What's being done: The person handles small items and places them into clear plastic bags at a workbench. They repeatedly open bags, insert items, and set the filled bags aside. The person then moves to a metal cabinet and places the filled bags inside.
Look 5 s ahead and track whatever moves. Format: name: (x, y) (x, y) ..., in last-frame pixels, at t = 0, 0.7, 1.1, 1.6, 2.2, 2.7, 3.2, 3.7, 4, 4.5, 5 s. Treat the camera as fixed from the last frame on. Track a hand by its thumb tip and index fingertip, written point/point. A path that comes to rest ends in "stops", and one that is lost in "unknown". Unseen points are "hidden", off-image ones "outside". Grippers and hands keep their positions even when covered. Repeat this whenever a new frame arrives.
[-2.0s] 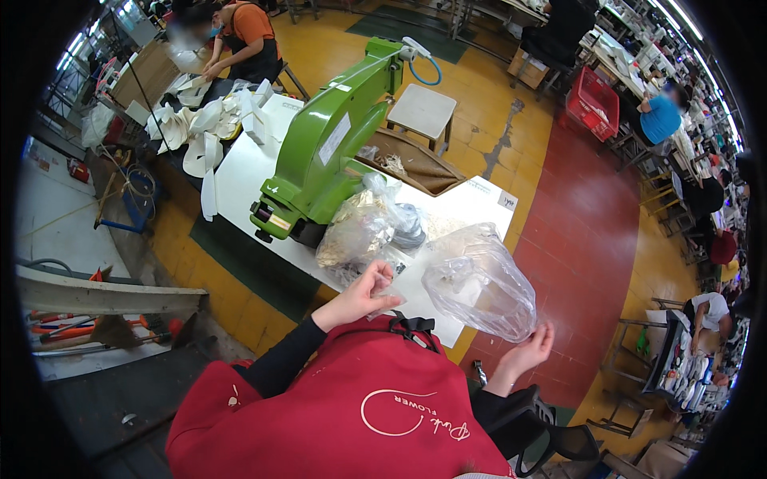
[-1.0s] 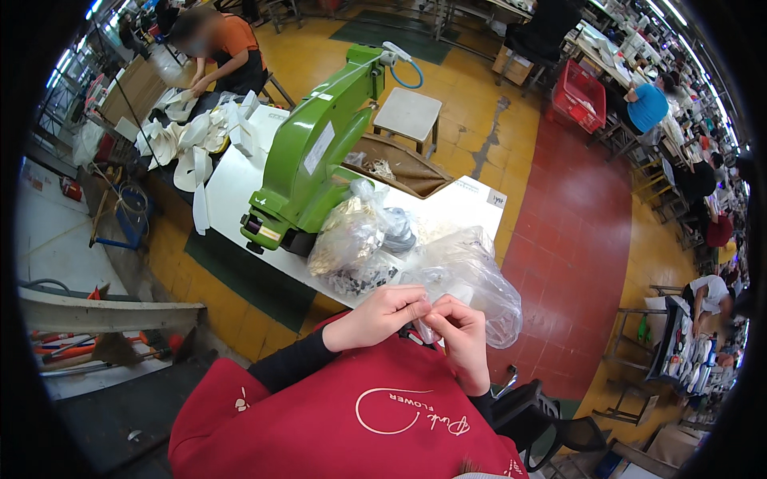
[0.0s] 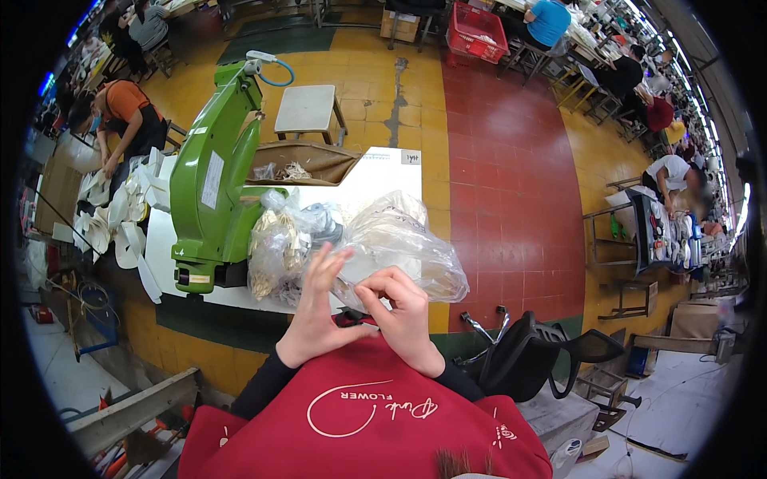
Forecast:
empty clear plastic bag: (405, 257) (380, 256) (391, 255) (395, 280) (389, 295) (401, 277) (417, 263) (379, 238) (393, 255) (418, 275) (420, 293)
clear bag of small cream pieces: (374, 213) (374, 213) (374, 213) (374, 213) (374, 213) (374, 213) (374, 213) (360, 234) (351, 246) (355, 245) (358, 244)
left hand: (372, 318)/(345, 263) (380, 303)/(359, 256) (377, 293)/(363, 256) (369, 271)/(371, 267) (380, 294)/(384, 290) (354, 294)/(363, 294) (352, 275)/(341, 250) (380, 248)/(385, 235) (398, 264)/(405, 247) (366, 290)/(375, 238) (377, 289)/(384, 257)
right hand: (361, 291)/(364, 287) (364, 296)/(365, 278) (382, 288)/(384, 268) (387, 272)/(392, 270) (396, 295)/(388, 285) (423, 279)/(413, 269) (455, 290)/(469, 248) (409, 287)/(410, 240) (383, 300)/(385, 253) (377, 276)/(379, 254) (383, 283)/(382, 265)

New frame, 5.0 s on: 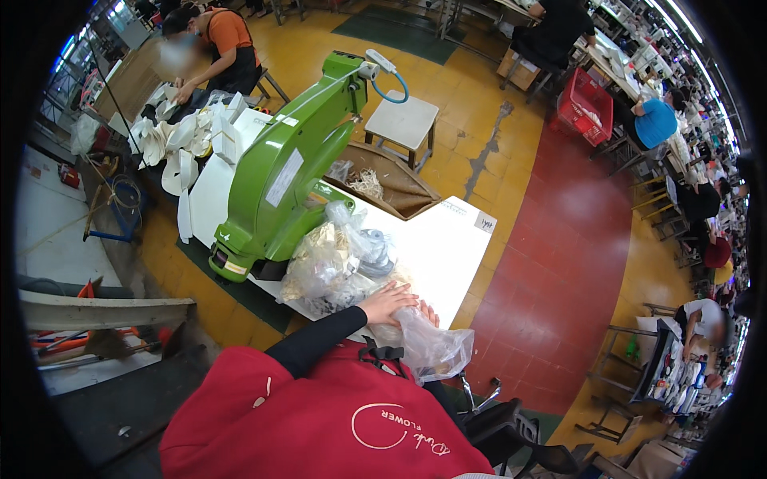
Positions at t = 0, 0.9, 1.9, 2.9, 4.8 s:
empty clear plastic bag: (434, 347) (438, 320) (419, 318) (408, 317) (404, 315)
clear bag of small cream pieces: (399, 279) (394, 284) (370, 324) hidden hidden
left hand: (397, 328)/(417, 303) (406, 330)/(420, 295) (364, 261)/(375, 249) (406, 307)/(413, 283) (397, 296)/(409, 293)
right hand: (405, 324)/(412, 306) (404, 336)/(420, 309) (489, 342)/(492, 340) (405, 335)/(424, 313) (432, 325)/(440, 310)

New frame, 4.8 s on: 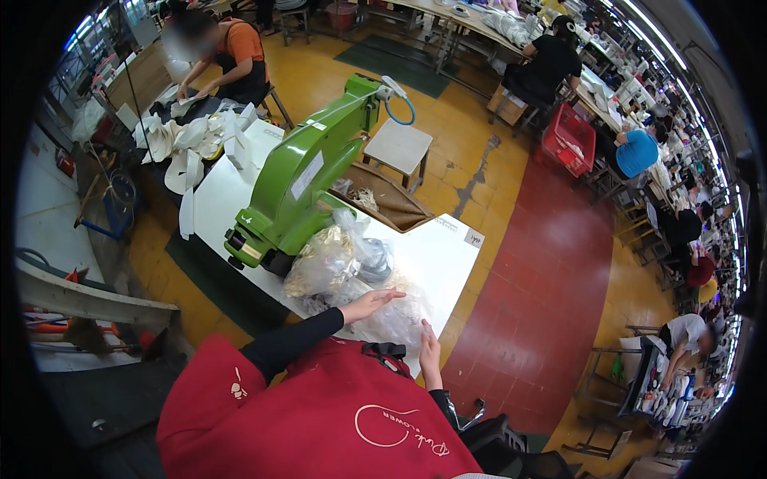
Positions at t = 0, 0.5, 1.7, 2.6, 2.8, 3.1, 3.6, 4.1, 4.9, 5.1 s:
empty clear plastic bag: (398, 317) (411, 320) (406, 313) (413, 311) (415, 302) (400, 296) (405, 299) (408, 304) (408, 299) (421, 304)
left hand: (394, 296)/(404, 295) (398, 260)/(430, 270) (413, 286)/(420, 299) (416, 289)/(419, 301) (414, 293)/(416, 305) (392, 260)/(390, 270) (409, 258)/(405, 263) (410, 261)/(418, 266) (400, 268)/(408, 276) (418, 285)/(432, 281)
right hand: (424, 328)/(432, 315) (441, 321)/(457, 304) (405, 314)/(405, 302) (422, 309)/(430, 309) (411, 306)/(419, 314) (391, 301)/(398, 310) (406, 321)/(408, 324) (387, 332)/(386, 320) (407, 305)/(403, 309) (434, 298)/(430, 298)

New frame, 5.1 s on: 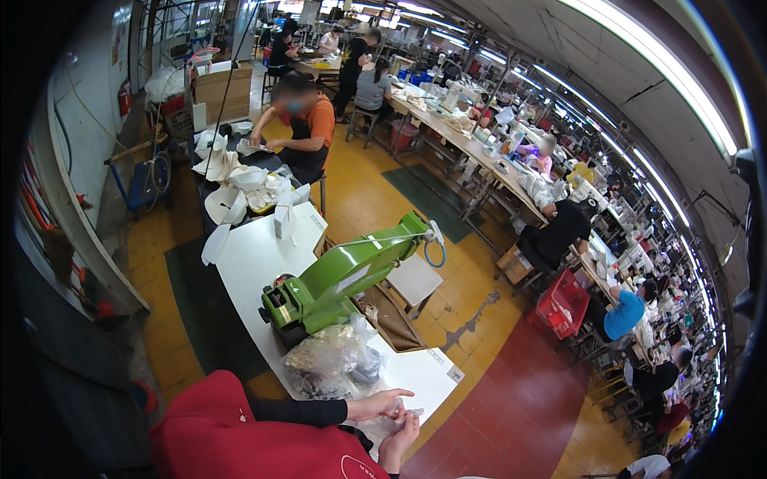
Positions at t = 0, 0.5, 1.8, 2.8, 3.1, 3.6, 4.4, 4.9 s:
empty clear plastic bag: (398, 416) (394, 422) (397, 432) (393, 411) (395, 411) (390, 414) (370, 445) (400, 463)
left hand: (402, 399)/(413, 401) (405, 416)/(404, 418) (395, 431)/(395, 426) (391, 406)/(384, 415) (396, 395)/(389, 402) (396, 398)/(398, 399) (379, 469)/(406, 456) (412, 466)/(428, 457)
right hand: (411, 414)/(407, 413) (396, 416)/(413, 415) (392, 437)/(407, 436) (383, 412)/(384, 421) (382, 413)/(383, 423) (380, 414)/(403, 406) (357, 440)/(370, 423) (387, 443)/(412, 414)

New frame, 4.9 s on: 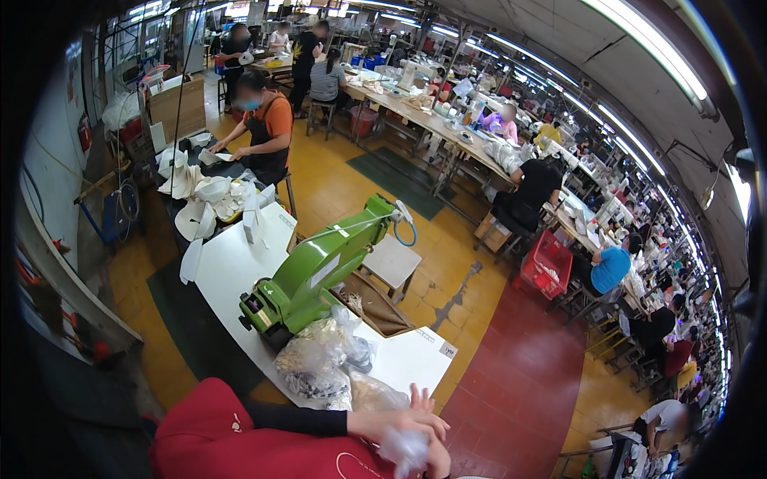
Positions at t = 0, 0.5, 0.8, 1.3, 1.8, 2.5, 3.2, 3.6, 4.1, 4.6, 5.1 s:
empty clear plastic bag: (405, 449) (413, 473) (413, 475) (411, 477) (291, 324) (300, 310) (344, 355) (299, 363) (217, 336) (259, 368) (223, 376)
clear bag of small cream pieces: (378, 396) (359, 417) (360, 421) (354, 421) (360, 424) (390, 389) (386, 410) (352, 388) (274, 370) (268, 361) (263, 353)
left hand: (418, 450)/(431, 439) (409, 476)/(420, 471) (410, 476)/(420, 471) (412, 478)/(420, 474) (276, 396)/(276, 411) (312, 350)/(328, 345) (365, 379)/(374, 375) (323, 371)/(323, 375) (249, 367)/(251, 355) (279, 385)/(267, 374) (265, 382)/(260, 377)
right hand: (390, 431)/(408, 398) (370, 431)/(365, 410) (360, 426)/(362, 401) (360, 426)/(370, 395) (424, 393)/(405, 379) (401, 414)/(409, 384) (370, 423)/(394, 400) (375, 407)/(401, 383) (336, 418)/(338, 394) (314, 355)/(328, 336) (286, 379)/(280, 364)

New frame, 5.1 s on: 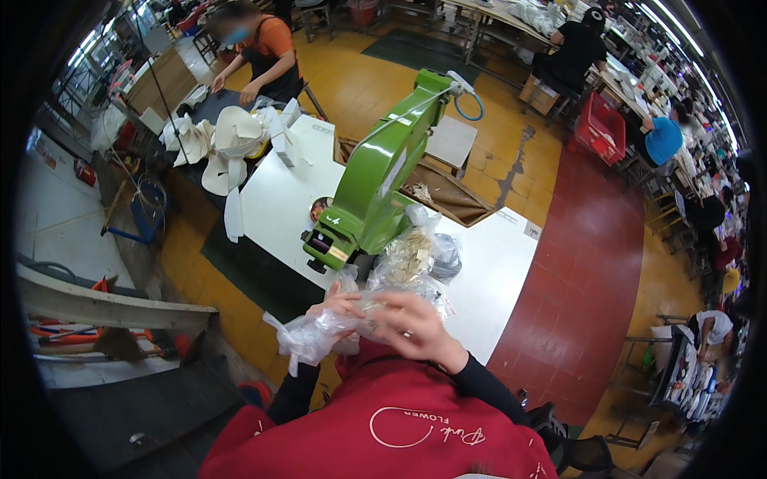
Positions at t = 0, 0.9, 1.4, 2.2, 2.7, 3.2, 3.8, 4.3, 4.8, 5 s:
empty clear plastic bag: (309, 336) (309, 335) (334, 322) (439, 364) (366, 247) (349, 203) (250, 364) (303, 365) hidden hidden
clear bag of small cream pieces: (345, 293) (362, 331) (382, 317) (389, 304) (442, 292) (440, 247) (343, 333) (367, 354) hidden hidden
clear bag of cream labels: (404, 263) (418, 267) (431, 285) (450, 299) (445, 250) (464, 195) (330, 279) (339, 320) hidden hidden
knotted bag of black-and-white labels: hidden (407, 258) (407, 258) (407, 258) (407, 258) (407, 258) (407, 258) (416, 250) (370, 303) hidden
left hand: (356, 326)/(350, 322) (357, 340)/(347, 336) (380, 324)/(385, 302) (450, 347)/(456, 340) (423, 241)/(432, 233) (411, 158)/(396, 151) (317, 332)/(286, 318) (356, 350)/(349, 338) unknown
right hand: (384, 322)/(373, 309) (461, 255)/(464, 248) (454, 284)/(454, 280) (520, 305)/(508, 303) (527, 308)/(518, 305) (443, 272)/(469, 235) (432, 281)/(436, 266) (426, 255)/(435, 243) (389, 347)/(379, 325) (419, 276)/(421, 263)

